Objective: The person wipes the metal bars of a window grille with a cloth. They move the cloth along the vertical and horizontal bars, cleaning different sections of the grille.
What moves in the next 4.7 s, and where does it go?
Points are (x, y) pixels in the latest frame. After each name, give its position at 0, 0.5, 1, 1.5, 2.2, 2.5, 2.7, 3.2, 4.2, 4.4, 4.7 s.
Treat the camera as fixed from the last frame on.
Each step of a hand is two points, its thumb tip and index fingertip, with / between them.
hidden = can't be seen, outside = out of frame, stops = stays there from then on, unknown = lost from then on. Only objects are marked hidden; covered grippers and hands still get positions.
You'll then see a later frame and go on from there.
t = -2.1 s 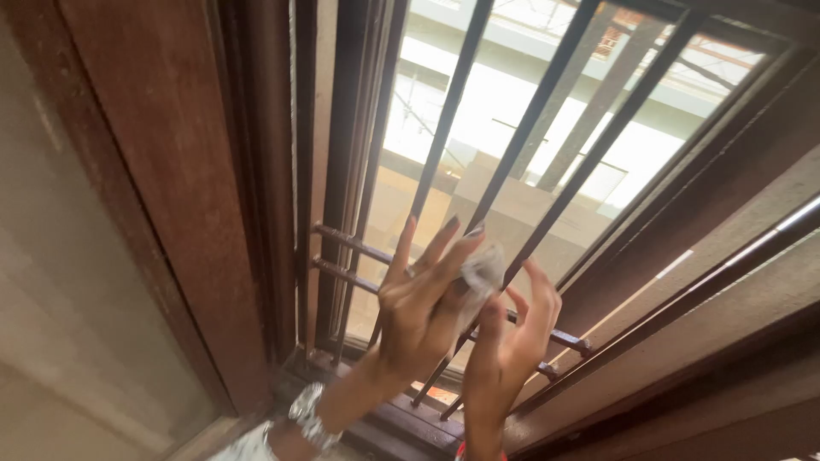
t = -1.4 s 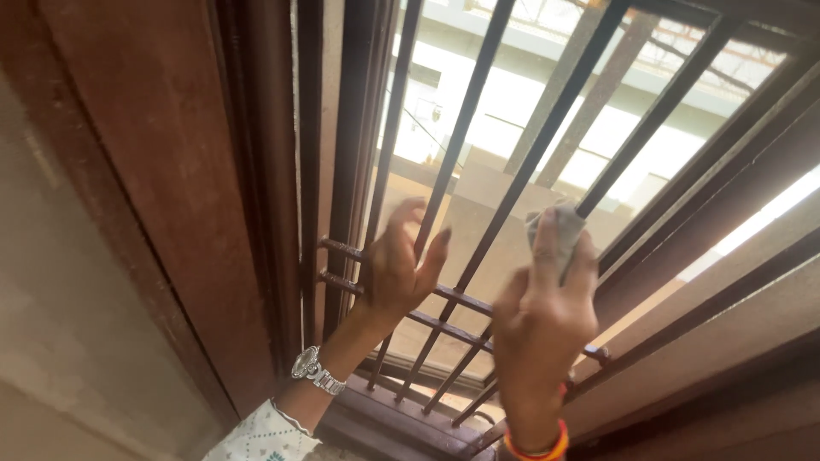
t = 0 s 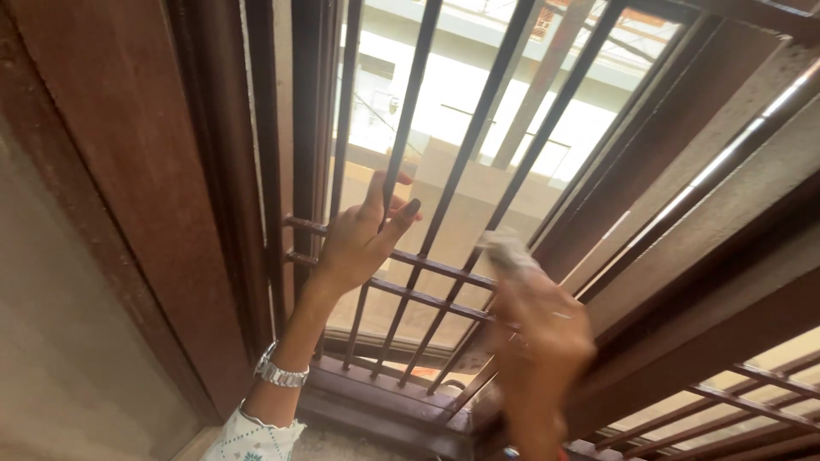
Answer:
small grey cleaning cloth: (507, 254) (365, 259) (536, 300) (390, 256) (469, 152) (403, 253) (414, 141) (453, 212) (546, 118) (513, 182) (515, 246)
left hand: (416, 198)/(407, 176) (404, 203)/(419, 195) (397, 202)/(418, 192) (373, 187)/(419, 189) (402, 211)/(389, 190) (337, 208)/(387, 163) (295, 195)/(381, 158) (332, 189)/(386, 173) (395, 204)/(392, 201) stops
right hand: (490, 288)/(501, 262) (364, 295)/(357, 265) (531, 320)/(541, 302) (347, 290)/(350, 267) (442, 168)/(477, 137) (392, 241)/(418, 255) (395, 148)/(421, 176) (432, 227)/(464, 255) (530, 125)/(552, 131) (495, 192)/(512, 199) (510, 274)/(523, 296)

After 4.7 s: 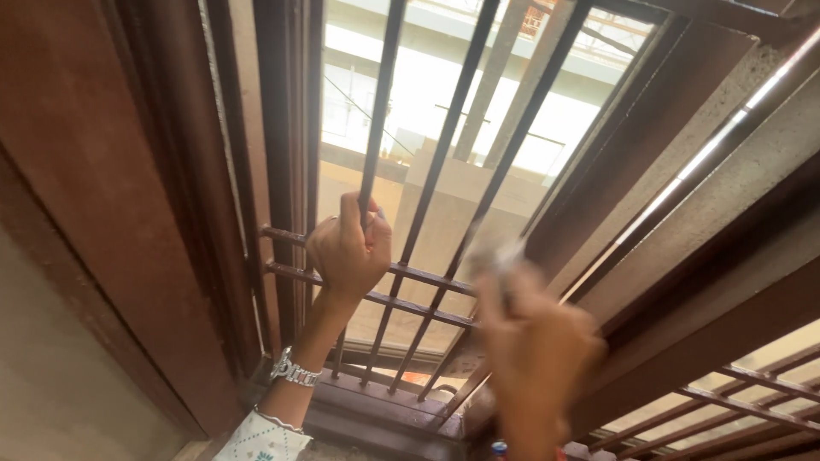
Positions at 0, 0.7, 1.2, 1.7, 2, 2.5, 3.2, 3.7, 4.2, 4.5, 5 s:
small grey cleaning cloth: (495, 251) (504, 277) (457, 306) (527, 296) (409, 286) (458, 308) (446, 263) (392, 286) (407, 240) (414, 262) (297, 227)
left hand: (375, 211)/(373, 210) (373, 213)/(371, 210) (371, 210)/(373, 204) (372, 210)/(372, 202) (369, 211)/(371, 191) (364, 209)/(364, 182) (367, 210)/(360, 179) (391, 299)/(376, 264) (405, 250)/(382, 230) (414, 267)/(403, 254) (311, 237)/(294, 227)
right hand: (489, 280)/(504, 302) (493, 285)/(509, 287) (465, 306)/(473, 296) (509, 300)/(513, 300) (411, 297)/(426, 289) (454, 316)/(463, 300) (439, 270)/(453, 264) (396, 304)/(397, 284) (463, 223)/(491, 212) stops

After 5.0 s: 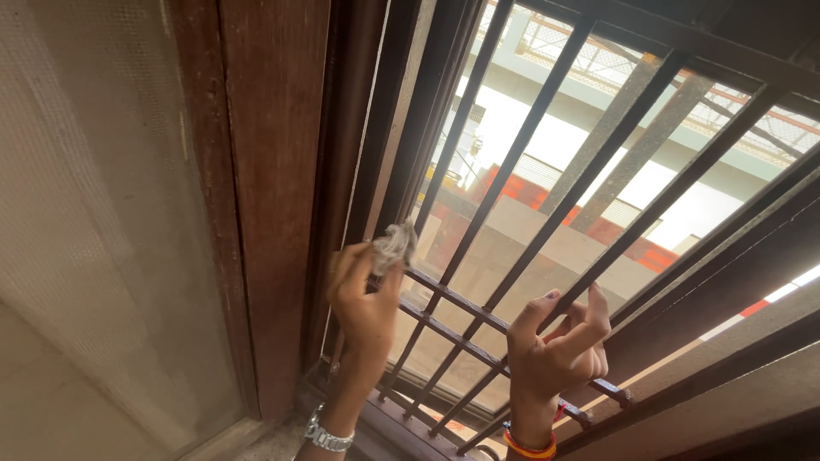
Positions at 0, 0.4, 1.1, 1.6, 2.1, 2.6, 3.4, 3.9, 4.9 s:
small grey cleaning cloth: (393, 248) (472, 317) (404, 244) (442, 187) (496, 121) (597, 156) (653, 251) (556, 293) (643, 350)
left hand: (403, 260)/(391, 248) (475, 314)/(458, 320) (409, 254)/(399, 229) (437, 217)/(458, 187) (491, 181)/(530, 137) (587, 234)/(624, 205) (488, 299)/(507, 278) (489, 228)/(478, 208) (480, 230)/(493, 233)
right hand: (561, 293)/(601, 287) (562, 295)/(599, 287) (562, 293)/(597, 286) (558, 294)/(597, 285) (559, 295)/(593, 291) (558, 293)/(595, 291) (646, 284)/(659, 276) (537, 317)/(541, 291) (619, 382)/(627, 360)

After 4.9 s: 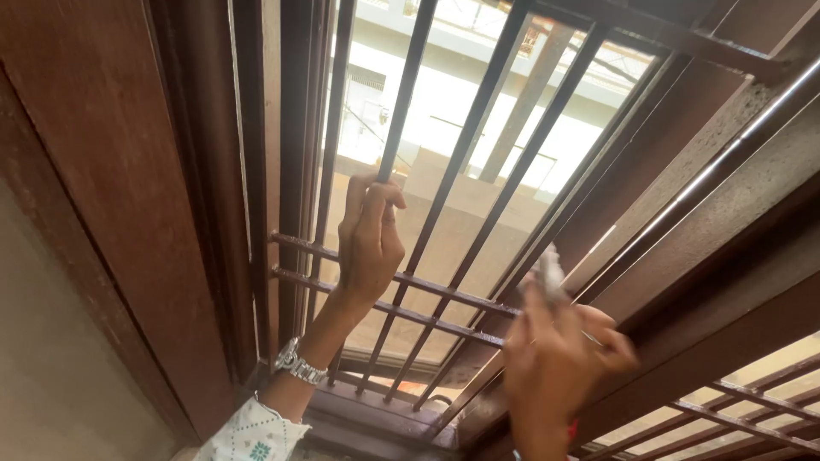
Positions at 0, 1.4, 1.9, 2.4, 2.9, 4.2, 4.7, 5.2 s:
small grey cleaning cloth: (550, 275) (480, 284) (445, 300) (387, 301) (405, 301) (415, 220) (423, 241) (427, 257)
left hand: (385, 199)/(397, 200) (392, 201)/(399, 209) (391, 204)/(398, 208) (391, 202)/(396, 209) (388, 203)/(395, 207) (386, 230)/(410, 217) (390, 226)/(413, 198) (402, 239)/(406, 219)
right hand: (536, 309)/(539, 288) (470, 308)/(472, 284) (447, 327)/(442, 305) (381, 326)/(387, 308) (392, 312)/(406, 288) (432, 235)/(439, 206) (499, 260)/(504, 242) (433, 248)/(498, 225)

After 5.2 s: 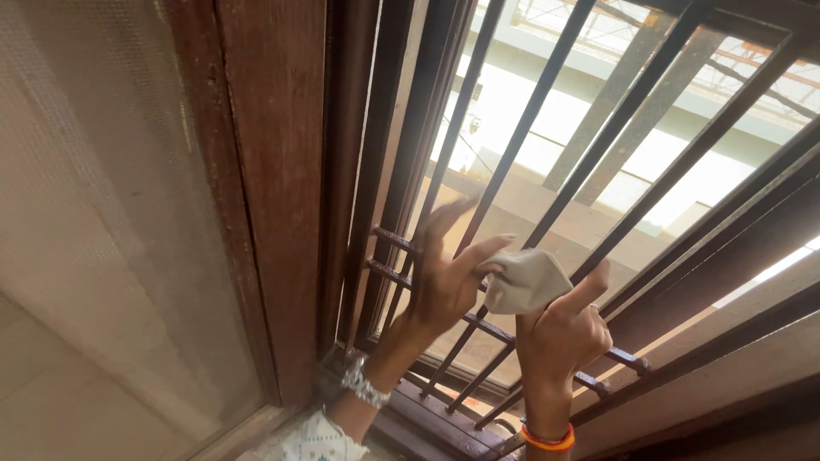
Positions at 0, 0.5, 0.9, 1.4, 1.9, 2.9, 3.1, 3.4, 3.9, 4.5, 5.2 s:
small grey cleaning cloth: (523, 280) (529, 119) (496, 185) (459, 75) (425, 217) (470, 239) (467, 246) (542, 278) (528, 237) (558, 285) (612, 310)
left hand: (498, 257)/(507, 237) (550, 90)/(537, 63) (502, 185)/(492, 149) (472, 107)/(476, 72) (425, 240)/(431, 222) (474, 257)/(485, 233) (472, 273)/(481, 253) (522, 291)/(529, 256) (489, 219)/(481, 186) (485, 215)/(488, 209) (485, 214)/(492, 210)
right hand: (527, 272)/(608, 262) (560, 277)/(613, 264) (566, 280)/(616, 265) (561, 283)/(611, 269) (569, 283)/(620, 269) (563, 282)/(610, 266) (564, 282)/(610, 265) (527, 309)/(561, 287) (524, 265)/(520, 251) (549, 307)/(550, 288) (600, 336)/(610, 318)

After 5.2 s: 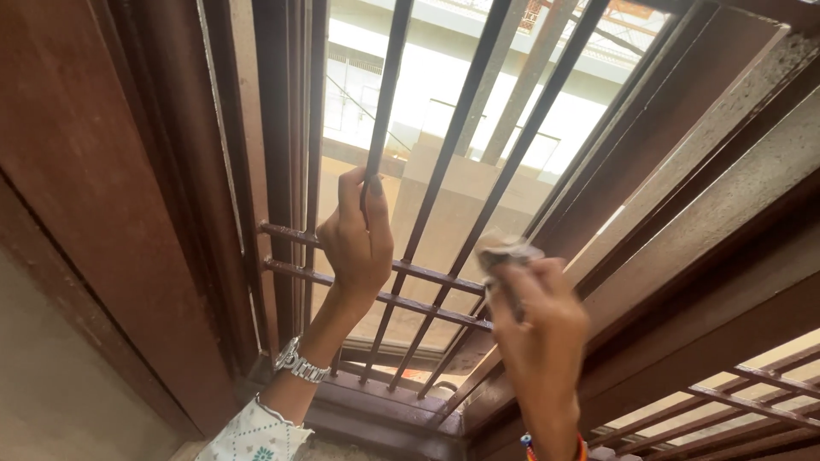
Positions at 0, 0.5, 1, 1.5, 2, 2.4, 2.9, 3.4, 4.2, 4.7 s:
small grey cleaning cloth: (506, 254) (572, 247) (545, 299) (479, 279) (488, 264) (438, 255) (371, 267) (384, 231) (283, 222) (315, 207)
left hand: (370, 182)/(378, 177) (371, 182)/(377, 176) (373, 182)/(378, 175) (369, 181)/(375, 175) (369, 182)/(375, 177) (341, 186)/(381, 189) (328, 192)/(381, 180) (345, 202)/(375, 178) (293, 242)/(272, 213) (324, 200)/(312, 206)
right hand: (500, 280)/(506, 261) (553, 277)/(581, 254) (530, 320)/(544, 291) (479, 308)/(483, 280) (470, 301)/(475, 270) (427, 295)/(428, 261) (382, 299)/(368, 265) (376, 274)/(373, 233) (443, 252)/(457, 233) (447, 242)/(449, 236)

